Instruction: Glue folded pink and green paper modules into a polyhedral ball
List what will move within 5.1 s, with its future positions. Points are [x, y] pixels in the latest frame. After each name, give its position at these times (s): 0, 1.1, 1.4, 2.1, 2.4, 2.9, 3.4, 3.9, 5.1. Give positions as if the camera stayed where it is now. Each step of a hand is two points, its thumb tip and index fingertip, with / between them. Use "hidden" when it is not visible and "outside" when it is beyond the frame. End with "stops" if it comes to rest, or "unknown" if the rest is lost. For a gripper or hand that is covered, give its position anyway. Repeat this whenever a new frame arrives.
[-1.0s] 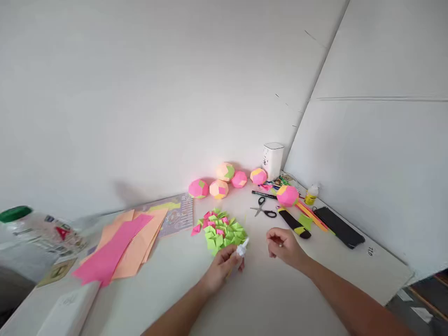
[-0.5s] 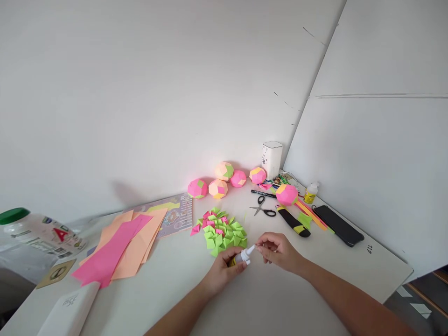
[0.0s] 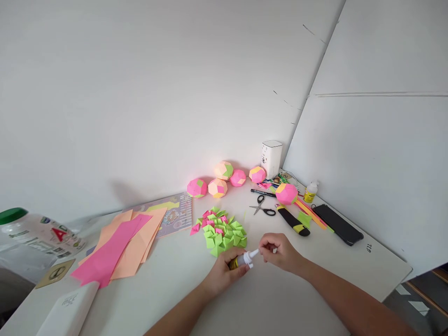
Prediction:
left hand: [249, 266]/[250, 258] [246, 279]/[249, 261] [248, 277]/[251, 262] [249, 276]/[249, 262] [248, 276]/[249, 261] [249, 267]/[247, 257] [249, 266]/[246, 257] [249, 265]/[245, 254] [250, 271]/[250, 262]
right hand: [260, 250]/[262, 255] [261, 247]/[266, 256] [257, 262]/[254, 263] [258, 263]/[257, 268] [258, 263]/[257, 267] [259, 258]/[261, 260] [258, 258]/[260, 259] [257, 252]/[257, 255] [262, 255]/[263, 260]

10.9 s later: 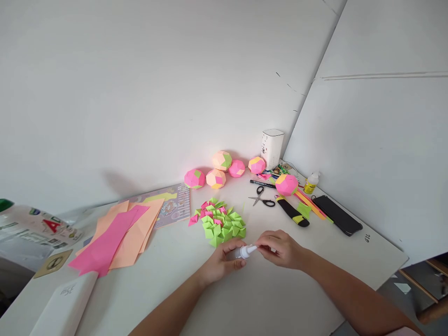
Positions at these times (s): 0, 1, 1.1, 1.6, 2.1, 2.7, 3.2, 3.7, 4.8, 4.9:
right hand: [260, 249]/[254, 249] [265, 251]/[265, 255] [265, 250]/[264, 254] [266, 249]/[265, 252] [266, 248]/[265, 251] [259, 251]/[257, 254] [265, 252]/[266, 258] stops

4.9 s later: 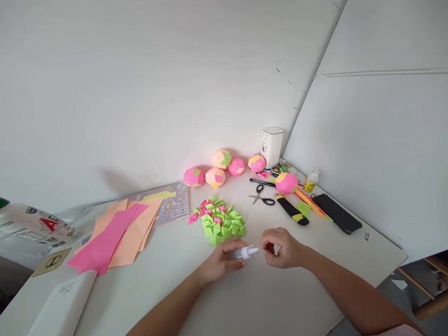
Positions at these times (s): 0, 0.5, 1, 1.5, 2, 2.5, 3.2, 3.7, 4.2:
right hand: [268, 252]/[267, 255] [267, 252]/[267, 255] [259, 243]/[262, 246] [260, 248]/[265, 244] [259, 250]/[259, 251] [257, 263]/[264, 255] [256, 256]/[263, 250] [257, 268]/[265, 257] [257, 268]/[267, 258]

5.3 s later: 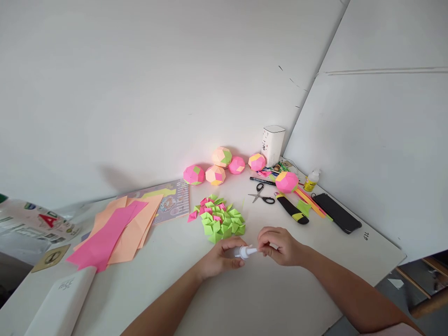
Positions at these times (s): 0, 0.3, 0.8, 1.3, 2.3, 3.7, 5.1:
right hand: [260, 249]/[263, 254] [261, 250]/[263, 253] [260, 248]/[266, 256] [259, 246]/[260, 252] [260, 248]/[262, 251] [262, 239]/[258, 243] [266, 222]/[260, 220]

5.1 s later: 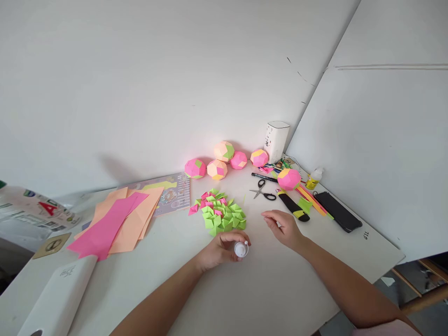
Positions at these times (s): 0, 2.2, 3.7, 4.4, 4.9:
small glue bottle with white nozzle and yellow label: [240, 249] [268, 203] [265, 209] [265, 212] [258, 230]
pile of folded pink and green paper modules: [221, 214] [223, 212] [254, 206] stops
left hand: [243, 262]/[246, 248] [213, 198]/[204, 193] [235, 203]/[238, 199] [248, 241]/[244, 245] [252, 250]/[249, 253]
right hand: [267, 219]/[261, 216] [266, 207]/[266, 206] [265, 210]/[263, 209] [263, 219]/[263, 211] [252, 246]/[255, 227]

